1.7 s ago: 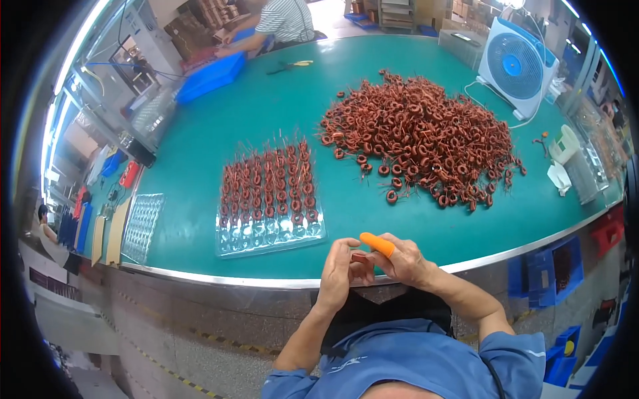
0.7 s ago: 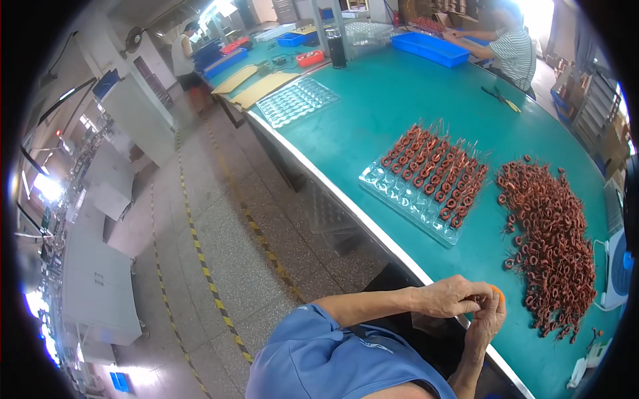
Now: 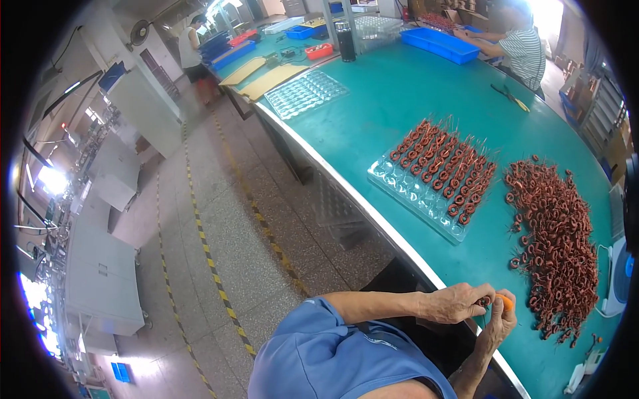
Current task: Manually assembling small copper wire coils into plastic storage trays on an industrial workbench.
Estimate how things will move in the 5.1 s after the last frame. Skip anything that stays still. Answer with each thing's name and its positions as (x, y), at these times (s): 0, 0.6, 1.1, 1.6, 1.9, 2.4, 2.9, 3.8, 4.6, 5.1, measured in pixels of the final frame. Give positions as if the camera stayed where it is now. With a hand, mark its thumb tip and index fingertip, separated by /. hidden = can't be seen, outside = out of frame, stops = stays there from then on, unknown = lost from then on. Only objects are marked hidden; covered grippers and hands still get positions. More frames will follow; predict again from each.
copper wire ring coil: (484, 301) (483, 295) (515, 292) (497, 274) (500, 276) (495, 289) (488, 300) (491, 308) (489, 285) (489, 287)
left hand: (481, 311)/(490, 302) (476, 300)/(485, 288) (507, 298)/(515, 291) (500, 274)/(501, 275) (504, 276)/(505, 276) (497, 296)/(500, 289) (491, 308)/(493, 299) (495, 313)/(494, 311) (487, 295)/(499, 271) (484, 301)/(489, 283)
right hand: (501, 297)/(495, 297) (497, 299)/(499, 298) (531, 301)/(526, 297) (518, 294)/(517, 284) (504, 295)/(500, 286) (521, 299)/(510, 301) (520, 293)/(511, 292) (523, 304)/(514, 298) (501, 288)/(493, 289) (497, 291)/(491, 294)

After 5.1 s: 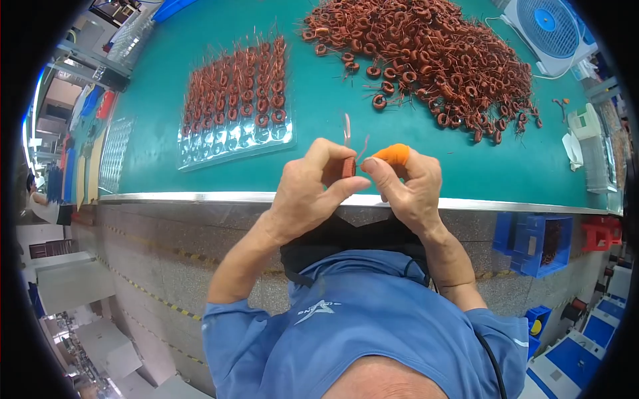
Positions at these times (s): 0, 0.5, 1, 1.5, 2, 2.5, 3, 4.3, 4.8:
copper wire ring coil: (348, 168) (338, 168) (330, 169) (231, 130) (249, 125) stops
copper wire ring coil: hidden hidden hidden hidden (390, 101) (350, 133) (352, 152) (342, 154) (348, 157)
left hand: (362, 183)/(350, 159) (348, 168)/(352, 154) (341, 169)/(343, 162) (246, 128)/(243, 126) (246, 122)/(243, 120) (342, 127)/(344, 123) (345, 140)/(352, 143) (350, 151)/(352, 150) (356, 158)/(358, 150)
right hand: (366, 160)/(368, 165) (361, 161)/(353, 139) (370, 133)/(355, 147) (388, 103)/(392, 89) (386, 110)/(387, 98) (354, 146)/(350, 123) (356, 150)/(358, 141) (376, 135)/(367, 133) (378, 142)/(366, 150)

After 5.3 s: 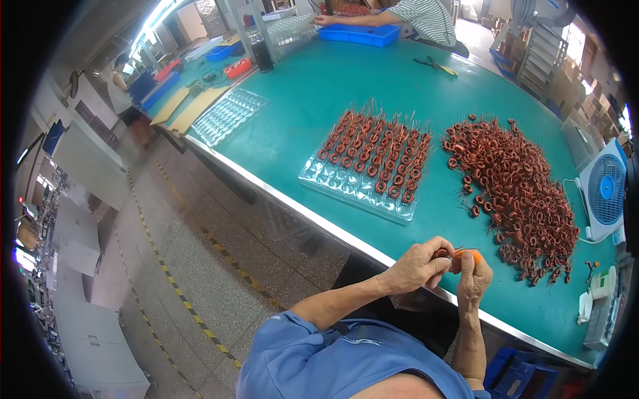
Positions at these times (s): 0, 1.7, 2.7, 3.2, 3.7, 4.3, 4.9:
copper wire ring coil: (441, 255) (431, 282) (440, 278) (435, 286) (437, 281) (449, 278) (513, 343)
left hand: (446, 260)/(448, 255) (437, 288)/(439, 281) (440, 284)/(443, 273) (429, 298)/(437, 286) (439, 291)/(442, 278) (456, 284)/(458, 271) (503, 362)/(520, 347)
right hand: (468, 251)/(456, 255) (460, 271)/(449, 273) (454, 275)/(444, 283) (448, 278)/(441, 287) (452, 278)/(447, 284) (452, 277)/(444, 281) (445, 279)/(442, 281)

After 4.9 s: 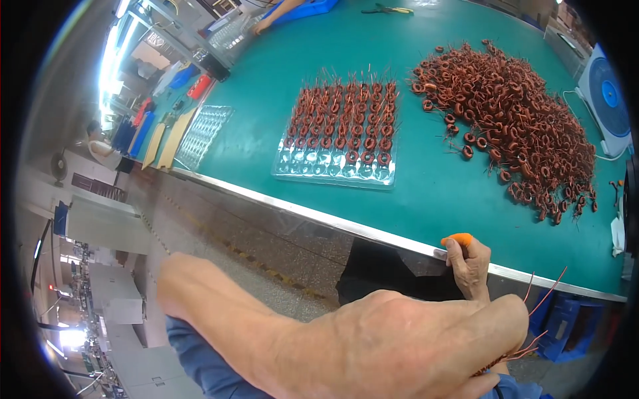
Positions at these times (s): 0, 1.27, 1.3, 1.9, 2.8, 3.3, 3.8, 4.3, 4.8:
copper wire ring coil: (494, 359) (306, 146) (270, 111) (408, 197) (396, 229) (383, 209) (383, 217) (382, 209) (321, 174)
left hand: (475, 386)/(504, 365) (320, 116)/(324, 121) (282, 83)/(287, 90) (413, 194)/(417, 185) (406, 230)/(405, 224) (395, 212)/(392, 205) (397, 217)/(393, 211) (396, 212)/(396, 205) (329, 171)/(328, 168)
right hand: (449, 239)/(446, 241) (455, 233)/(449, 229) (454, 233)/(448, 230) (459, 220)/(454, 207) (449, 228)/(450, 208) (419, 138)/(414, 114) outside (428, 162)/(421, 151) (440, 187)/(436, 179)

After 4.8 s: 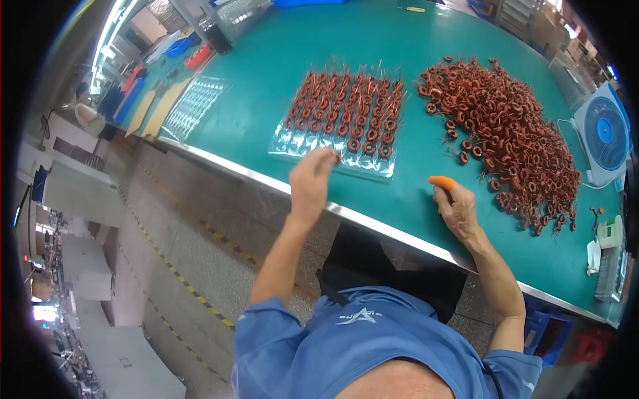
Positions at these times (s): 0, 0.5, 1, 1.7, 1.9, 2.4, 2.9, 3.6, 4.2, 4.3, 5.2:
copper wire ring coil: (332, 159) (329, 141) (332, 142) (338, 146) stops
copper wire ring coil: hidden hidden hidden hidden hidden hidden hidden (484, 163) (483, 163) (493, 162) (445, 197)
left hand: (333, 158)/(332, 156) (330, 140)/(329, 136) (329, 136)/(328, 133) (324, 123)/(320, 116) (235, 25)/(231, 23) (416, 192)/(420, 188) (417, 194)/(420, 191) (416, 194)/(418, 191) (419, 194)/(422, 190) (422, 194)/(425, 190) (447, 203)/(449, 200)
right hand: (435, 188)/(432, 180) (432, 190)/(429, 183) (430, 191)/(427, 183) (433, 193)/(431, 186) (432, 192)/(429, 185) (467, 173)/(475, 156) (464, 178)/(473, 164) (476, 172)/(479, 166) (481, 169)/(486, 166) (491, 167)/(494, 158) (454, 180)/(449, 176)

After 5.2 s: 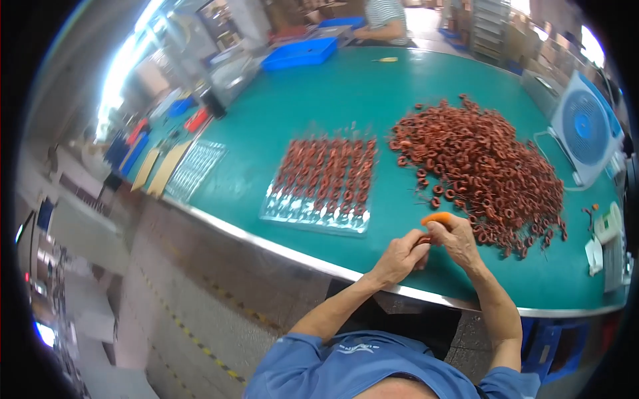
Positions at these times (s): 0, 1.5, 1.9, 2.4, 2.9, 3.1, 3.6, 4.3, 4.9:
copper wire ring coil: (424, 239) (432, 222) (427, 232) (428, 226) (439, 218) (439, 223) (432, 223) (432, 229) (372, 206)
left hand: (427, 245)/(430, 242) (438, 224)/(439, 216) (433, 222)/(438, 233) (433, 229)/(437, 227) (439, 221)/(437, 210) (439, 227)/(438, 216) (436, 232)/(429, 222) (433, 225)/(435, 227) (379, 204)/(382, 205)
right hand: (431, 223)/(427, 219) (446, 213)/(438, 218) (450, 206)/(443, 208) (448, 215)/(442, 217) (447, 210)/(442, 222) (447, 212)/(442, 223) (443, 217)/(443, 226) (440, 222)/(440, 217) (433, 222)/(429, 214)

